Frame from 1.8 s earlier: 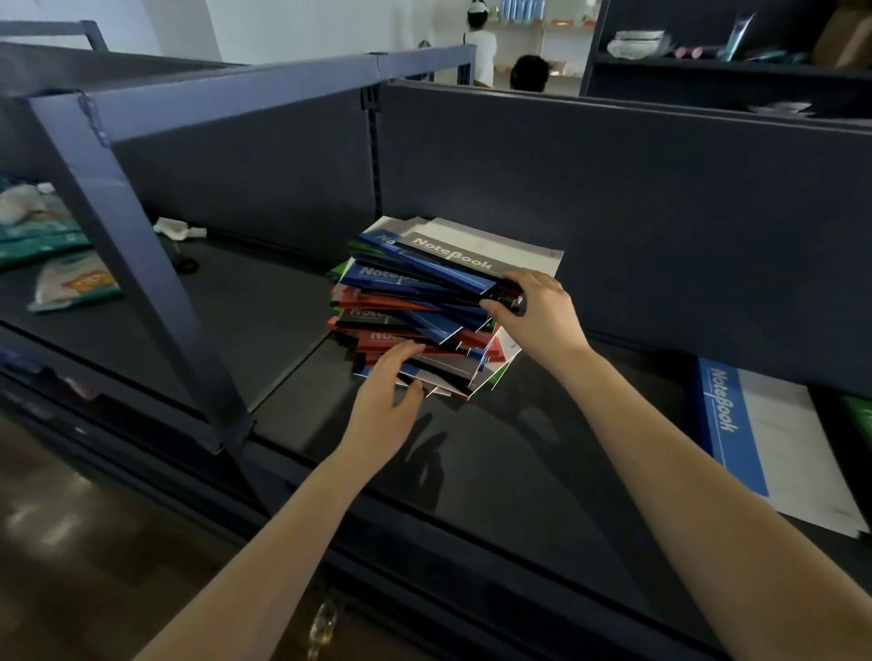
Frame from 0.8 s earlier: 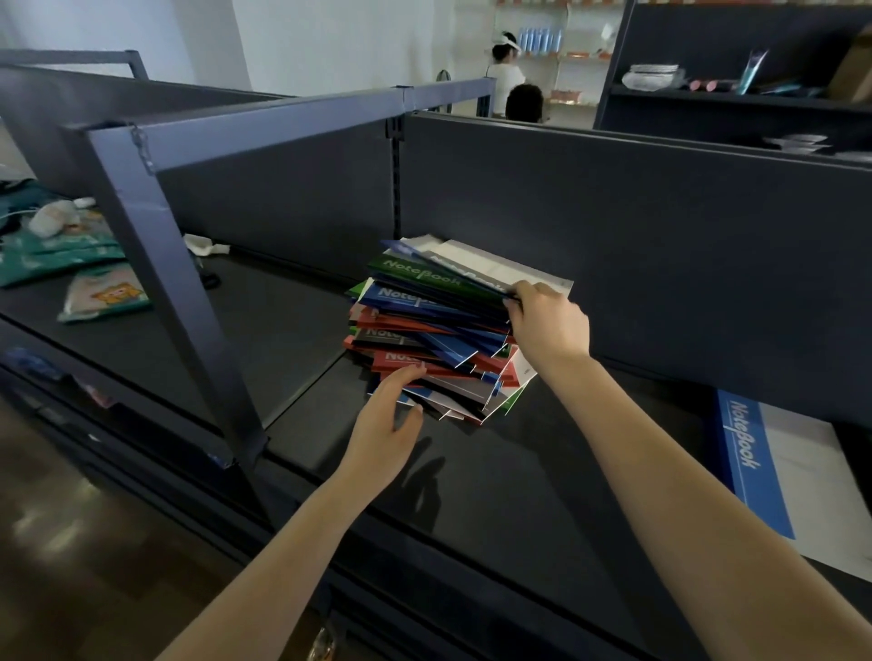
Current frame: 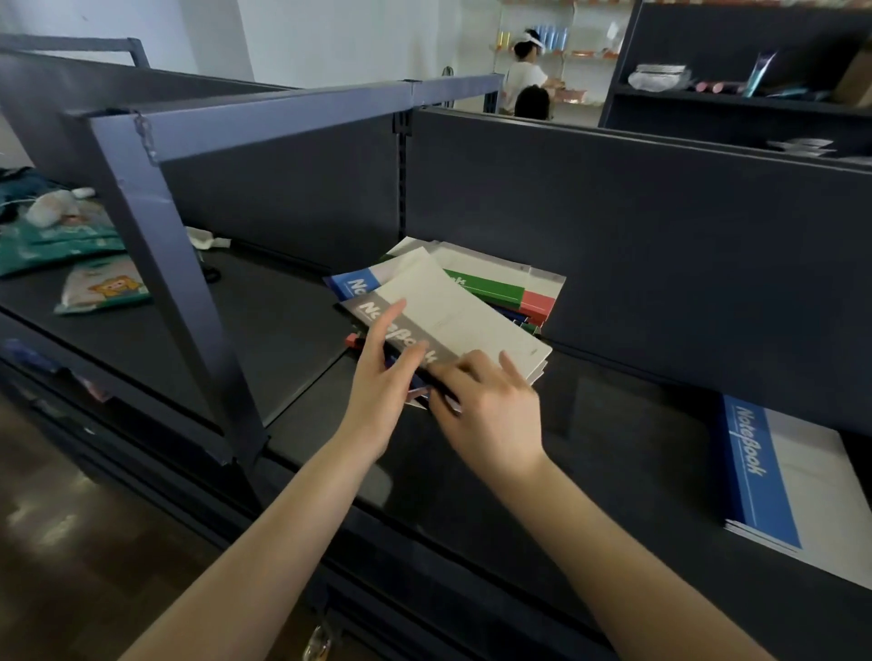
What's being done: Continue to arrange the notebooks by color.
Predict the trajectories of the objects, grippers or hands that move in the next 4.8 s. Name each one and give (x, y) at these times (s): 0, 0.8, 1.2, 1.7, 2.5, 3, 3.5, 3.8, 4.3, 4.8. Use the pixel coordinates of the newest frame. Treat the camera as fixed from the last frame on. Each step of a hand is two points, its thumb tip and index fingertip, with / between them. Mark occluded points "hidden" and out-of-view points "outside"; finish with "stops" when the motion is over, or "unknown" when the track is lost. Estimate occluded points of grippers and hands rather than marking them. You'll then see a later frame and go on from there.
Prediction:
gray-striped notebook: (447, 324) (403, 387) (397, 416) (435, 450) (806, 545) outside outside outside outside outside
blue-striped notebook: (416, 300) (381, 332) (371, 339) (419, 354) (741, 427) outside (863, 489) outside outside outside
green-striped notebook: (470, 279) (475, 275) (433, 326) (434, 402) (762, 477) outside outside outside stops
left hand: (421, 344)/(406, 297) (364, 399)/(339, 332) (377, 364)/(348, 326) (401, 420)/(384, 354) (708, 485)/(698, 412) (864, 516)/(832, 444) (853, 539)/(830, 472) outside outside outside
right hand: (439, 381)/(435, 368) (501, 299)/(508, 297) (417, 414)/(412, 381) (463, 403)/(473, 366) (791, 470)/(851, 423) outside outside outside outside outside

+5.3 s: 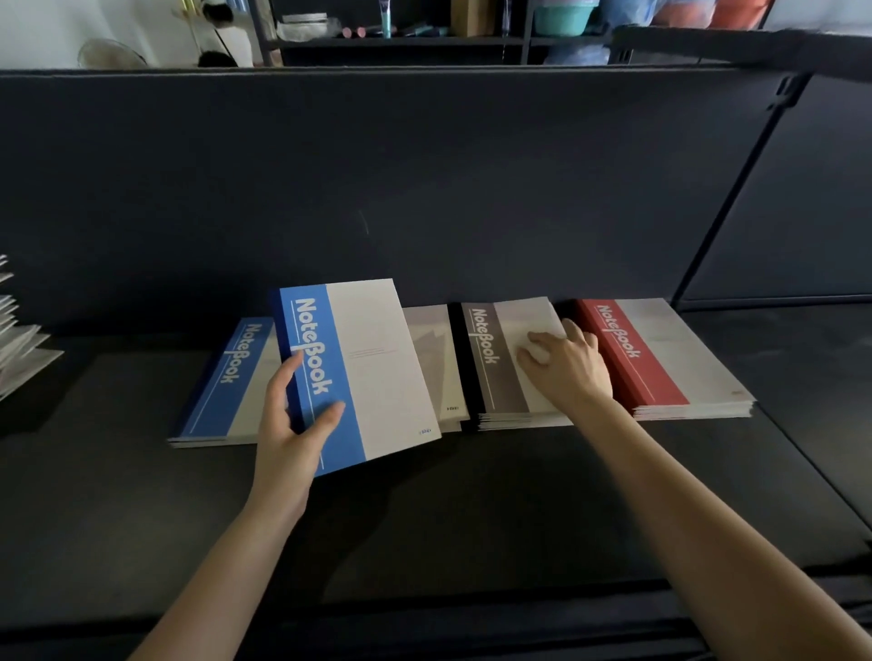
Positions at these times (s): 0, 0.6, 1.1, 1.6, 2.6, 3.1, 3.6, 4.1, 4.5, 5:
blue-striped notebook: (360, 372) (269, 372) (261, 372) stops
left hand: (335, 400)/(301, 358) (248, 392)/(230, 345) (442, 373)/(434, 344) (495, 424)/(463, 379) (464, 393)/(458, 354) (189, 413)/(195, 380) outside outside outside outside
right hand: (520, 345)/(530, 330) (521, 346)/(531, 326) (524, 346)/(531, 332) (525, 344)/(533, 332) (489, 332)/(491, 315) (244, 344)/(232, 325) outside outside outside outside

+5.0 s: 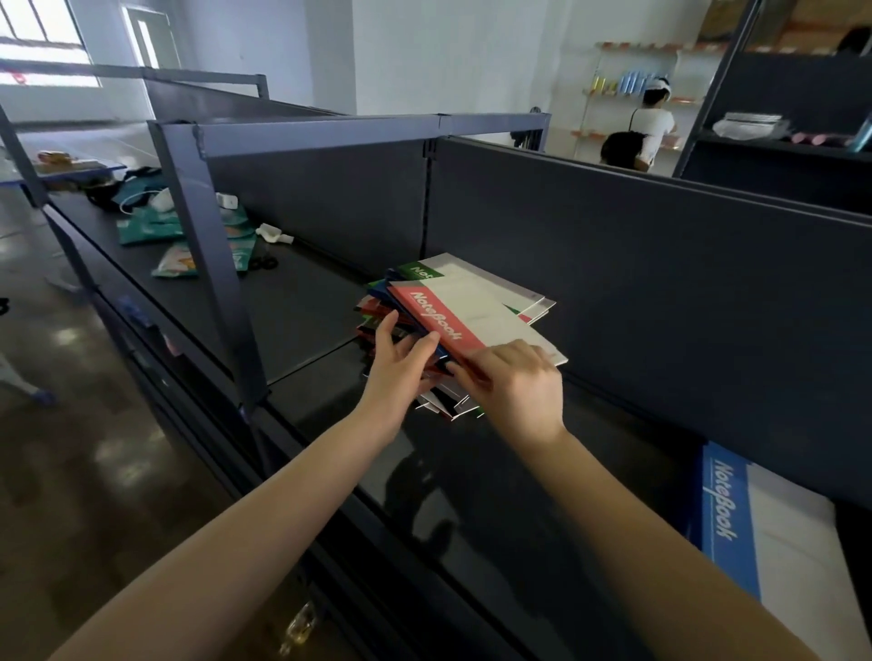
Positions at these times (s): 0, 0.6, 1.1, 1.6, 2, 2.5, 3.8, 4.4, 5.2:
red-striped notebook: (474, 322) (459, 388) (559, 458) (741, 530) outside outside outside outside outside
gray-striped notebook: hidden (445, 364) (561, 432) (772, 522) outside outside outside outside outside
blue-striped notebook: hidden hidden (568, 433) (804, 532) outside outside outside outside outside
left hand: (435, 335)/(400, 309) (447, 397)/(413, 337) (539, 469)/(520, 387) (747, 541)/(709, 440) outside outside outside outside outside
right hand: (453, 359)/(466, 358) (485, 426)/(490, 412) (604, 453)/(632, 422) (833, 547)/(870, 546) outside outside outside outside outside

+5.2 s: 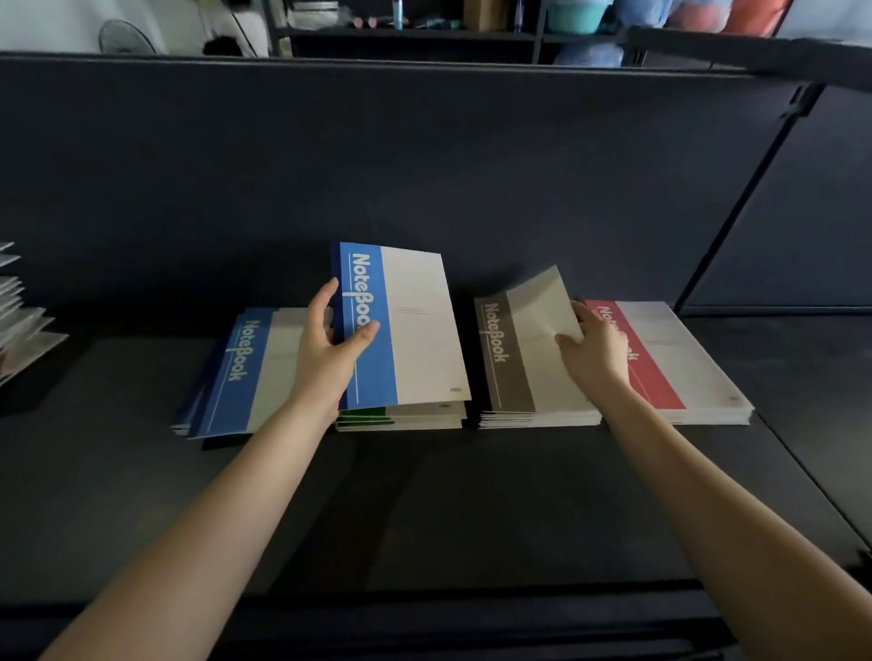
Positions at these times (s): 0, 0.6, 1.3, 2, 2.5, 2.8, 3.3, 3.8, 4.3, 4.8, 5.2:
blue-striped notebook: (401, 327) (370, 337) (275, 350) (256, 367) (248, 359) stops
left hand: (373, 318)/(338, 283) (335, 329)/(299, 295) (194, 355)/(164, 319) (210, 417)/(207, 353) (65, 418)/(66, 367) outside outside outside outside outside outside
right hand: (564, 330)/(570, 298) (536, 321)/(527, 301) (317, 341)/(304, 315) (272, 390)/(286, 348) (148, 373)/(162, 329) outside outside outside outside outside outside

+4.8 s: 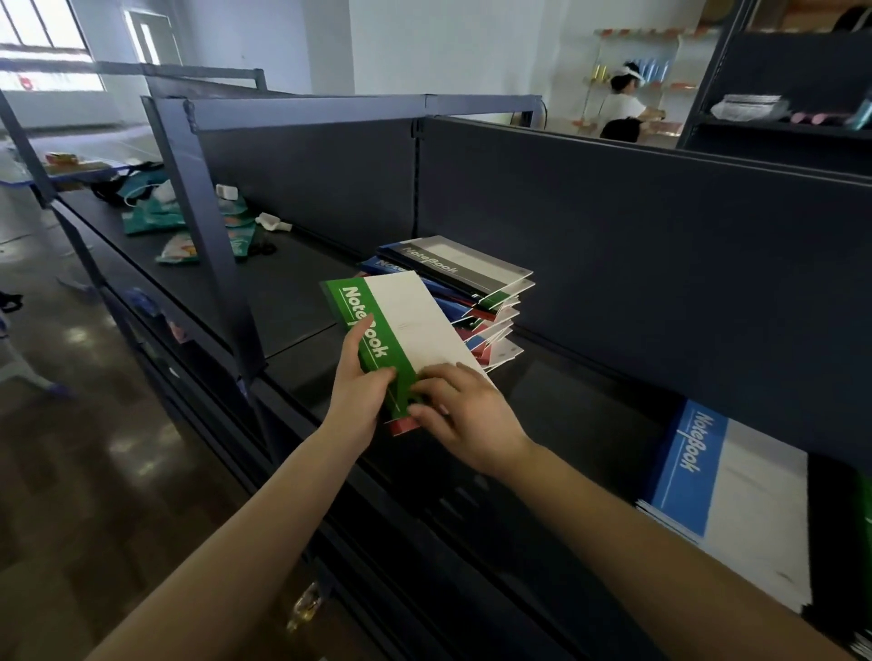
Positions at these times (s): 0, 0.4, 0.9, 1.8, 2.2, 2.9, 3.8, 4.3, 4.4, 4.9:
green-striped notebook: (406, 341) (397, 355) (395, 371) (406, 378) (437, 390) (626, 447) outside outside outside outside
red-striped notebook: (416, 361) (401, 378) (392, 393) (391, 400) (424, 412) (613, 465) outside outside outside outside
gray-striped notebook: (456, 266) (456, 266) (456, 261) (412, 373) (453, 389) (685, 456) outside outside outside outside
left hand: (390, 374)/(370, 316) (365, 393)/(334, 323) (366, 405)/(326, 344) (375, 387)/(339, 348) (411, 404)/(375, 353) (591, 432)/(581, 387) outside outside outside outside
right hand: (412, 397)/(415, 384) (465, 302)/(481, 280) (491, 309)/(484, 289) (374, 433)/(372, 425) (472, 382)/(502, 344) (691, 456)/(737, 413) outside outside outside outside

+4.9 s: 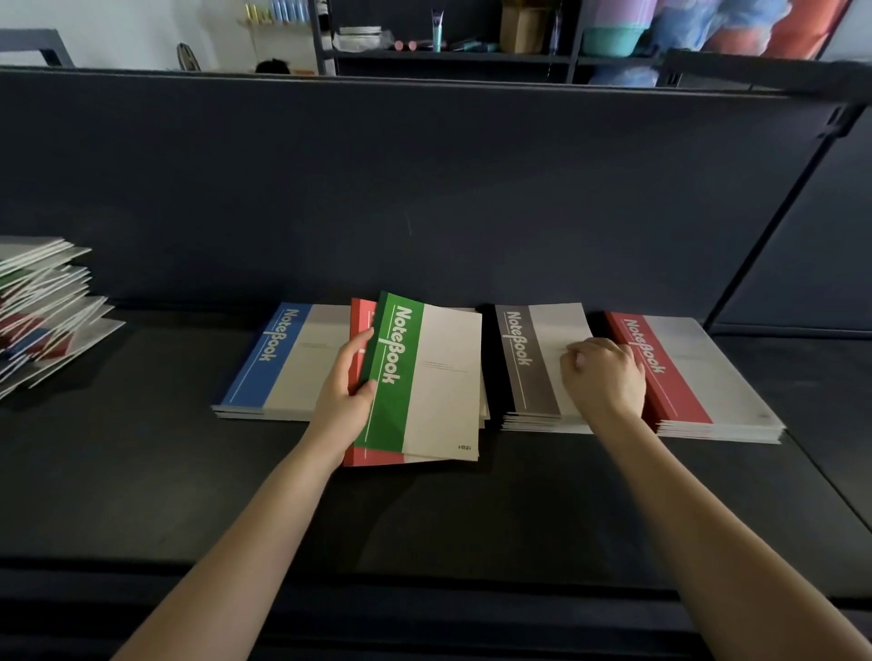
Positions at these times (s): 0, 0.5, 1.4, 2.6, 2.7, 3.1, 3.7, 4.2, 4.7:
green-striped notebook: (422, 376) (408, 342) (432, 359) (423, 363) stops
red-striped notebook: (410, 386) (383, 362) (287, 374) (673, 350) (694, 364) (677, 370) stops
left hand: (375, 374)/(375, 327) (349, 353)/(317, 306) (255, 361)/(219, 327) (604, 380)/(599, 345) (612, 398)/(602, 362) (612, 409)/(595, 368) (613, 407)/(597, 365) (611, 407)/(598, 365) (578, 360)/(580, 340)
right hand: (573, 348)/(574, 344) (425, 356)/(453, 321) (462, 360)/(474, 310) (708, 380)/(751, 329) (733, 388)/(773, 343) (731, 386)/(716, 371) (678, 378)/(705, 366) (683, 377)/(715, 365) (683, 354)/(692, 342)

